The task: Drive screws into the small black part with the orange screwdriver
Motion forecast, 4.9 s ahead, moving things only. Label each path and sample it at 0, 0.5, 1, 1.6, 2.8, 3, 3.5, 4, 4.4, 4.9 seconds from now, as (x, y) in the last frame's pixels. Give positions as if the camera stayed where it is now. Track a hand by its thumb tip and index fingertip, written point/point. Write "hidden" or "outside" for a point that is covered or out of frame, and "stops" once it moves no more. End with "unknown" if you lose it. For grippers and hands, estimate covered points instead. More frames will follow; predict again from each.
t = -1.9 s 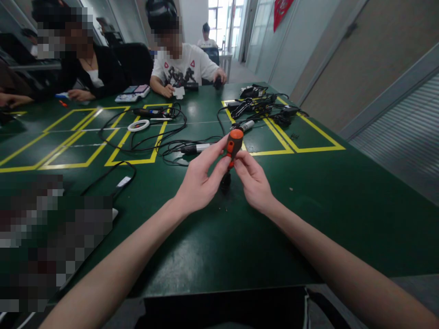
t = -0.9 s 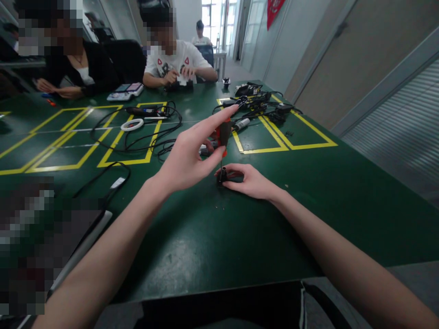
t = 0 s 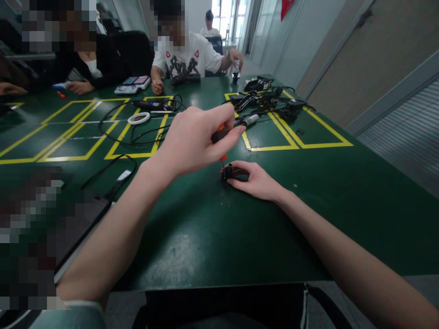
orange and black screwdriver: (222, 137) (222, 136) (222, 134) (228, 132) (234, 131) (236, 133) (235, 133) (234, 132) stops
left hand: (245, 132)/(237, 133) (240, 131)/(231, 131) (233, 137)/(223, 135) (241, 139)/(230, 136) (246, 131)/(249, 122) (242, 133)/(250, 124) (241, 133)/(246, 128) (239, 134)/(246, 130) (240, 132)/(246, 129) (242, 127)/(248, 125)

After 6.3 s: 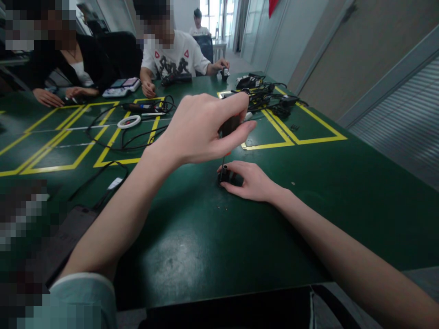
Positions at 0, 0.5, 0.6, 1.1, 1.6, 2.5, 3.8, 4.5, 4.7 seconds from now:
left hand: (244, 125)/(238, 131) (240, 126)/(237, 134) (243, 125)/(239, 134) (253, 127)/(237, 134) (241, 125)/(247, 128) (240, 140)/(258, 120) (238, 141)/(241, 132) (234, 137)/(250, 133) (230, 134)/(251, 131)

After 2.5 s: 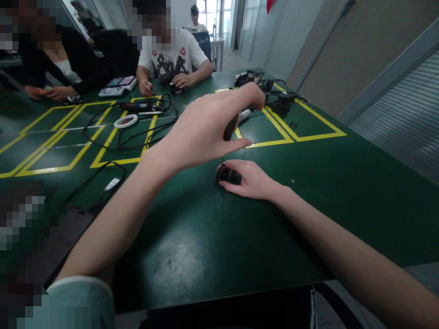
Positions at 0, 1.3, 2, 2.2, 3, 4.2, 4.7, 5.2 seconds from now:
orange and black screwdriver: (229, 132) (219, 130) (220, 133) (221, 133) (223, 134) (224, 133) (224, 134) (227, 137)
left hand: (238, 137)/(256, 117) (235, 139)/(239, 129) (232, 135)/(247, 130) (227, 132)/(249, 128) (230, 133)/(250, 130) (233, 131)/(246, 135) (232, 133)/(243, 136) (235, 137)/(251, 136)

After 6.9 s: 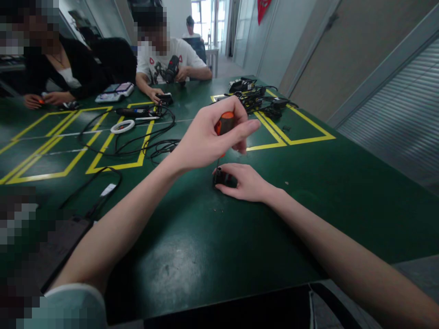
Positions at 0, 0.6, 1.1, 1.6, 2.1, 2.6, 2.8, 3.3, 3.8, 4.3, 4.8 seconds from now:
orange and black screwdriver: (224, 131) (228, 140) (214, 134) (207, 138) (202, 148) (191, 145) (197, 140) (201, 139) (212, 139) (213, 139) (213, 143)
left hand: (271, 123)/(244, 134) (265, 110)/(245, 129) (219, 72)/(230, 122) (223, 141)/(224, 110) (218, 168)/(213, 137) (211, 167)/(208, 147) (213, 167)/(207, 151) (216, 170)/(207, 150) (220, 168)/(208, 151) (220, 167)/(208, 153) (226, 171)/(211, 155)

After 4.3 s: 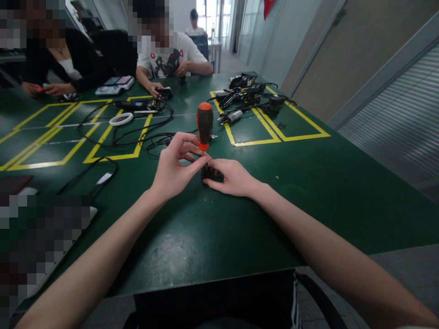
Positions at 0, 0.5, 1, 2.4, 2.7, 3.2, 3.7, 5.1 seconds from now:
orange and black screwdriver: (204, 131) (204, 135) (190, 132) (200, 129) (199, 130) (207, 127) (201, 130) (212, 126)
left hand: (210, 159)/(200, 145) (216, 162)/(202, 147) (212, 159)/(206, 136) (210, 143)/(209, 104) (211, 145)/(211, 97) (211, 141)/(222, 111) (227, 135)/(191, 137) (214, 133)/(205, 136)

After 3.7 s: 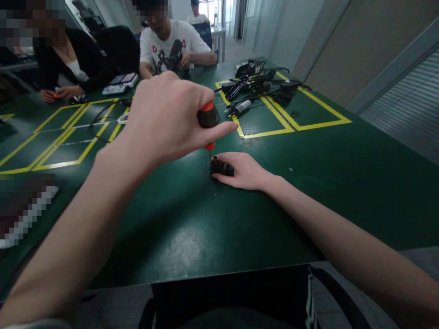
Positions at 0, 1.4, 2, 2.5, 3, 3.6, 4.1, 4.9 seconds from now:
orange and black screwdriver: (209, 122) (221, 117) (209, 135) (212, 129) (204, 125) (208, 122) (221, 122) (229, 125)
left hand: (238, 126)/(198, 129) (222, 124)/(213, 129) (214, 135)/(226, 139) (212, 134)/(231, 136) (222, 127)/(232, 125) (211, 123)/(229, 130) (221, 128)/(229, 127) (235, 125)/(245, 124)

